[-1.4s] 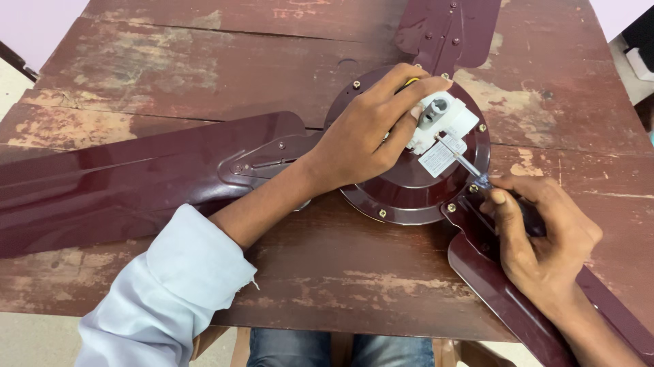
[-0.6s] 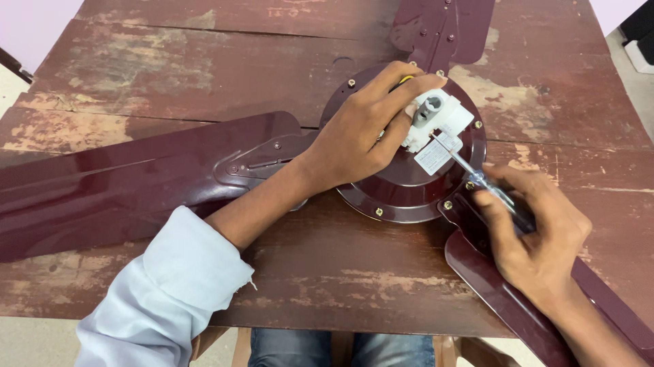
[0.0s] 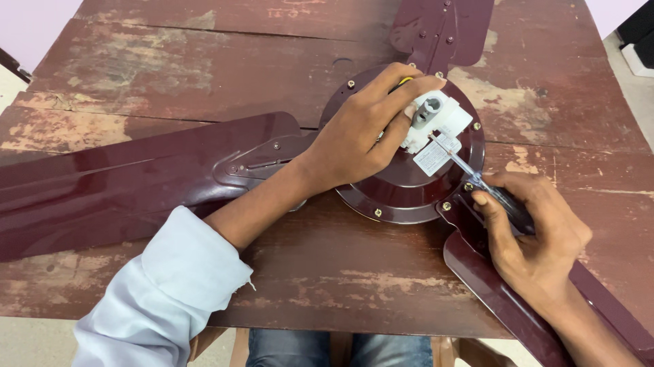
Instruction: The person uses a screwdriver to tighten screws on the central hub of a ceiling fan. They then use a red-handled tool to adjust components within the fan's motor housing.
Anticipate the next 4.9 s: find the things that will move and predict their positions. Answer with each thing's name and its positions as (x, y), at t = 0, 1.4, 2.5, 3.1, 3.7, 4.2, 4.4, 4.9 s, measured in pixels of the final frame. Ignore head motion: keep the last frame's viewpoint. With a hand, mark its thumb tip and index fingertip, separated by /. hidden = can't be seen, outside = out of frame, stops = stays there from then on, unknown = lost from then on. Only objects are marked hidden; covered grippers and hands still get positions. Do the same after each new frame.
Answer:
right hand: (482, 192)/(497, 182) (477, 198)/(488, 180) (475, 199)/(482, 177) (481, 197)/(482, 171) (485, 194)/(482, 175) (475, 195)/(479, 175) (466, 203)/(475, 180) (478, 202)/(480, 171)

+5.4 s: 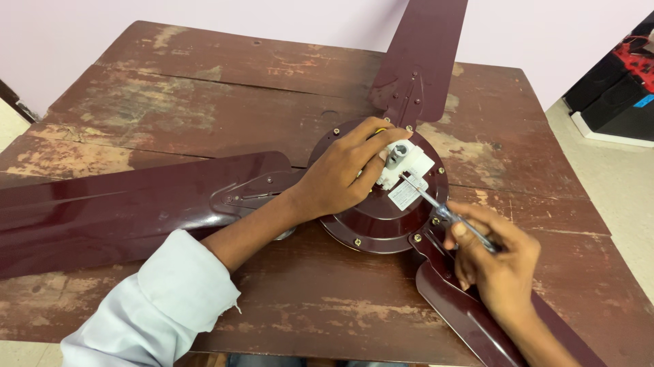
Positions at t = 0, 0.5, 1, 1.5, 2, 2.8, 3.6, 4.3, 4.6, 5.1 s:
clear screwdriver with red cap: (450, 215) (451, 218) (457, 216) (463, 213) (463, 216) (452, 221) (456, 220) (492, 196) (506, 199) (519, 212)
white capacitor with plastic holder: (409, 162) (410, 161) (373, 173) (389, 184) (385, 143) (409, 151) (400, 144) (387, 140) (392, 140) (398, 133)
left hand: (380, 157)/(403, 135) (381, 156)/(405, 134) (373, 135)/(367, 132) (383, 149)/(387, 140) (364, 108)/(361, 118) (381, 137)/(381, 131) (377, 132)/(377, 117) (379, 130)/(364, 141) (389, 149)/(382, 128) (404, 192)/(412, 179)
right hand: (461, 228)/(455, 208) (457, 229)/(453, 211) (464, 227)/(462, 210) (471, 225)/(468, 207) (470, 226)/(468, 208) (458, 230)/(455, 213) (462, 227)/(460, 211) (493, 207)/(495, 180) (503, 210)/(496, 186) (506, 212)/(495, 205)

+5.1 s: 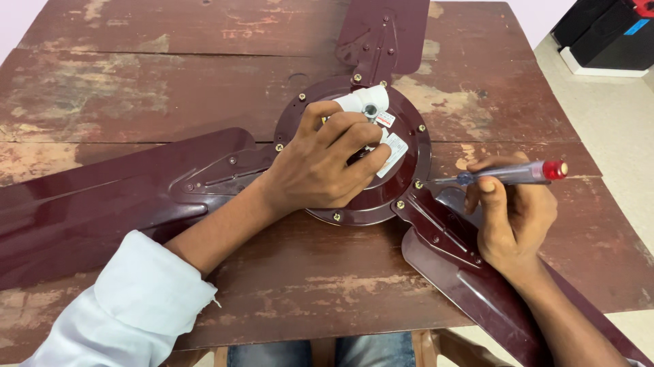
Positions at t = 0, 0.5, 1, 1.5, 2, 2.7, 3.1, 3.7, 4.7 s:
clear screwdriver with red cap: (501, 175) (479, 155) (459, 129) (455, 118) (462, 123) (470, 136) (471, 135) (481, 115) (498, 118)
left hand: (377, 166)/(383, 151) (437, 162)/(443, 118) (486, 112)/(496, 75) (485, 109)/(473, 84) (497, 109)/(502, 83) (492, 122)/(523, 110) (507, 122)/(507, 96) (513, 119)/(489, 101) (523, 123)/(499, 99)
right hand: (486, 177)/(475, 171) (456, 156)/(458, 159) (457, 138)/(448, 140) (458, 146)/(438, 138) (456, 141)/(454, 140) (449, 148)/(461, 135) (457, 146)/(452, 139) (458, 152)/(454, 146) (471, 141)/(478, 152)

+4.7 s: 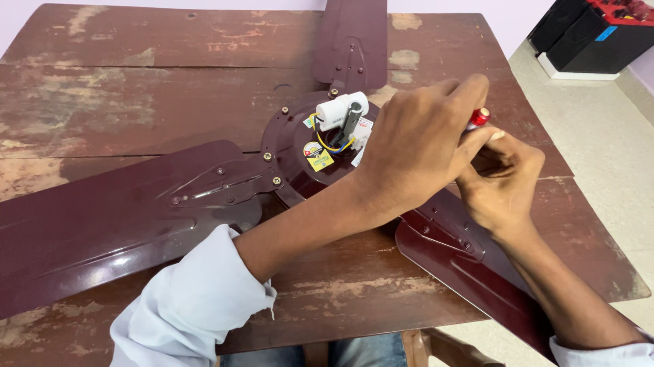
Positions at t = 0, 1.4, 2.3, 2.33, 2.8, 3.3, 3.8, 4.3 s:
clear screwdriver with red cap: (471, 125) (437, 149) (482, 115) (485, 114) (479, 123) (452, 156) (478, 121) (452, 143)
left hand: (493, 130)/(469, 108) (487, 106)/(476, 152) (500, 120)/(480, 133) (500, 118)/(485, 136) (511, 130)/(506, 133) (505, 120)/(526, 138) (490, 120)/(504, 113) (483, 140)/(477, 130)
right hand: (448, 148)/(456, 158) (424, 175)/(420, 168) (431, 167)/(432, 161) (429, 167)/(431, 163) (430, 167)/(445, 149) (421, 175)/(434, 154) (434, 170)/(437, 173) (438, 176)/(439, 170)

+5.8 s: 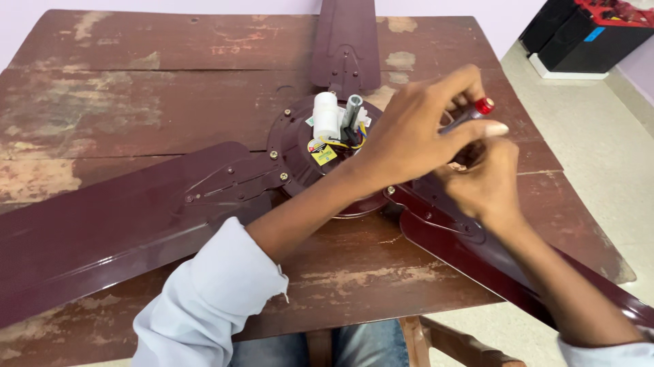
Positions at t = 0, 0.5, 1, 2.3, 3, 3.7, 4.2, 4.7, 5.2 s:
clear screwdriver with red cap: (460, 122) (467, 120) (459, 120) hidden (466, 115) hidden hidden (479, 122) hidden
left hand: (492, 122)/(480, 105) (485, 127)/(497, 111) (480, 120)/(492, 102) (516, 85)/(491, 139) (510, 85)/(485, 131) (509, 98)/(483, 129) (534, 97)/(481, 142) (536, 116)/(509, 146) (497, 112)/(482, 143)
right hand: (440, 160)/(448, 148) (435, 160)/(446, 154) (430, 158)/(439, 144) (446, 171)/(440, 162) (429, 164)/(436, 163) (432, 158)/(437, 152) (429, 163)/(434, 160) (435, 166)/(432, 164) (423, 172)/(422, 168)

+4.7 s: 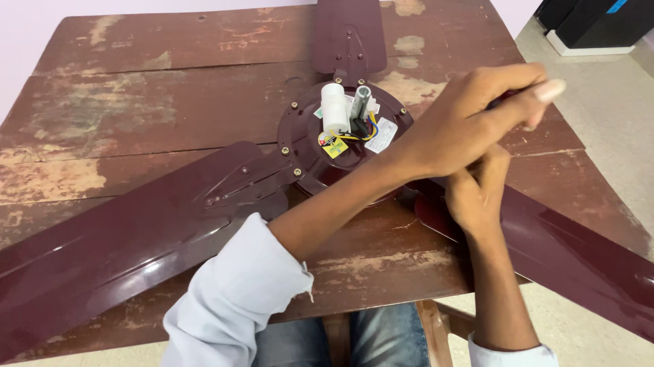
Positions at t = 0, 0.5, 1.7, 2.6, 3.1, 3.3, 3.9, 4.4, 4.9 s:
clear screwdriver with red cap: (495, 104) hidden hidden (463, 115) (458, 120) (458, 120) (460, 120) (484, 116) (472, 113)
left hand: (556, 94)/(527, 128) (514, 93)/(498, 126) (508, 95)/(497, 116) (492, 115)/(527, 103) (504, 113)/(506, 76) (499, 119)/(484, 94) (485, 127)/(481, 97) (503, 119)/(504, 97) (494, 118)/(521, 117)
right hand: (448, 152)/(444, 150) (436, 159)/(434, 155) (436, 162)/(427, 149) (433, 145)/(446, 142) (447, 158)/(441, 150) (444, 160)/(436, 158) (430, 150)/(439, 147) (436, 153)/(443, 147) (443, 154)/(433, 143)

